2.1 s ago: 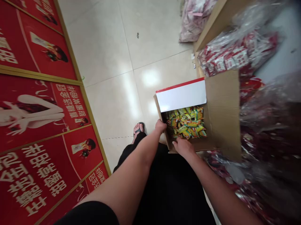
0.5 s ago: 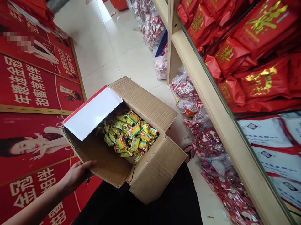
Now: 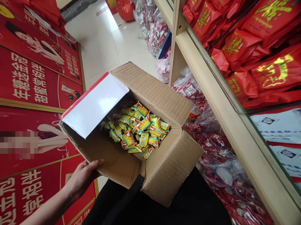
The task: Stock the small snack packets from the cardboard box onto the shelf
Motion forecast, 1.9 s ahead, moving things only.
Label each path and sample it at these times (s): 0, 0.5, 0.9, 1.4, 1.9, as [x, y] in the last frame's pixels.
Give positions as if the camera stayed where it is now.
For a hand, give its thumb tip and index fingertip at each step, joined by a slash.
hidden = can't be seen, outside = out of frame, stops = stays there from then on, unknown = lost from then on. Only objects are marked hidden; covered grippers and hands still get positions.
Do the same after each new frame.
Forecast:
open cardboard box of snack packets: [127, 137] [135, 136] outside hidden outside

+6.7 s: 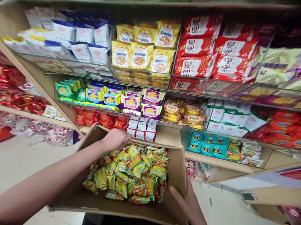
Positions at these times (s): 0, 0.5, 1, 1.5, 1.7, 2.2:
open cardboard box of snack packets: [126, 175] [137, 176] [132, 175] [131, 173] stops
left hand: [129, 140]/[128, 140] [134, 138]/[132, 138] [131, 137]/[130, 136] [131, 137]/[133, 134] [145, 147]/[148, 138] [145, 149]/[147, 146]
right hand: [181, 188]/[185, 176] [180, 189]/[185, 176] [167, 170]/[168, 157] [155, 156]/[154, 154] [153, 153]/[152, 149] [157, 163]/[155, 154]

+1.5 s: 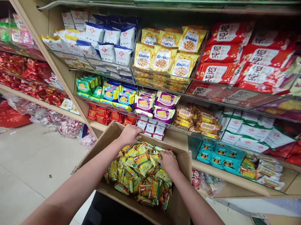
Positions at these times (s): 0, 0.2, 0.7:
small yellow snack packet: hidden [161, 155] [165, 160]
left hand: [140, 137]/[142, 134] [156, 149]/[159, 140] [157, 152]/[158, 148]
right hand: [162, 160]/[161, 158] [162, 157]/[161, 152] [167, 168]/[166, 158]

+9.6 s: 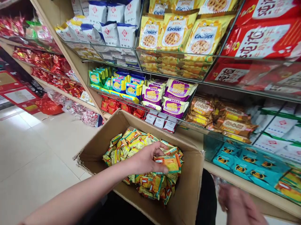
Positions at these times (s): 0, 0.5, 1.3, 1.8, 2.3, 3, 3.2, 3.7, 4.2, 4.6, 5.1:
open cardboard box of snack packets: [142, 166] [142, 166] [147, 164] [151, 158] [149, 161] [136, 164] stops
small stack of orange-yellow snack packets: [168, 164] [167, 166] [187, 131] hidden hidden hidden hidden hidden hidden hidden hidden
small stack of orange-yellow snack packets: hidden hidden hidden hidden hidden hidden hidden [161, 164] [160, 168] [158, 172] [159, 177]
left hand: [169, 174]/[168, 153] [164, 153]/[160, 161] [147, 130]/[142, 120] [148, 132]/[144, 119] [142, 133]/[143, 119] [144, 148]/[146, 143] [147, 149]/[149, 146] [155, 151]/[157, 157] [152, 154]/[158, 151] [148, 159]/[156, 154] [148, 161]/[154, 151]

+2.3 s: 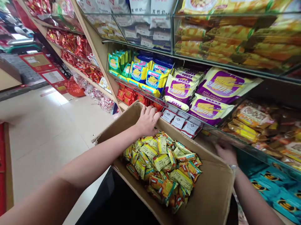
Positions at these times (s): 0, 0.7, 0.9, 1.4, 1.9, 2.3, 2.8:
open cardboard box of snack packets: [164, 166] [152, 174] stops
small stack of orange-yellow snack packets: hidden hidden hidden [182, 178] [180, 182] [178, 188] [178, 194]
left hand: [157, 131]/[160, 114] [158, 147]/[161, 142] [163, 151]/[165, 148] [179, 163]/[177, 168] [173, 165]/[179, 161] [168, 171]/[179, 168] [166, 171]/[174, 160]

